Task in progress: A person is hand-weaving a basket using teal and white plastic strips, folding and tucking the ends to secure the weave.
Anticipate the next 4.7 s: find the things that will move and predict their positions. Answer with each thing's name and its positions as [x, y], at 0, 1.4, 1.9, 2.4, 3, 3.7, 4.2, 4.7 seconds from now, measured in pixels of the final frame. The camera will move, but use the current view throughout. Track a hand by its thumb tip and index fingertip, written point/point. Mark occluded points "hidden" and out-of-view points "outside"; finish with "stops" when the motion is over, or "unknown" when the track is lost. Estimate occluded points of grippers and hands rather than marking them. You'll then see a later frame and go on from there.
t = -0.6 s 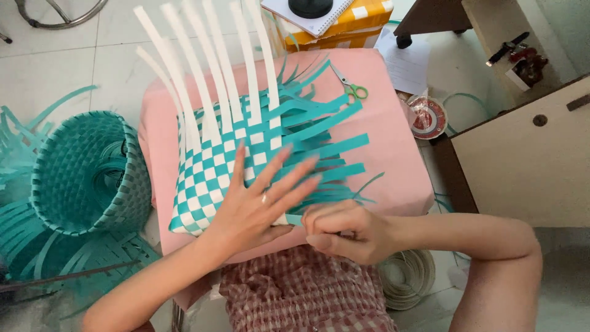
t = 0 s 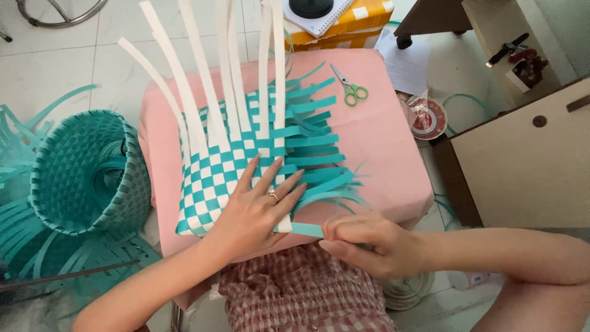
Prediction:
teal and white checkered basket: [240, 175] [215, 139] [215, 135] [224, 134] [226, 135] [220, 141] [225, 142] [220, 142]
left hand: [294, 224]/[304, 184] [277, 167]/[255, 148] [277, 131]/[248, 129] [295, 106]/[262, 128] [288, 114]/[287, 121] [281, 131]/[280, 137] [288, 127]/[289, 129] [280, 124]/[280, 122]
right hand: [328, 248]/[348, 256] [318, 149]/[289, 103] [353, 82]/[339, 71] [374, 67]/[371, 70] [380, 67]/[380, 71] [368, 98]/[374, 92] [375, 140]/[382, 138] [378, 114]/[386, 114]

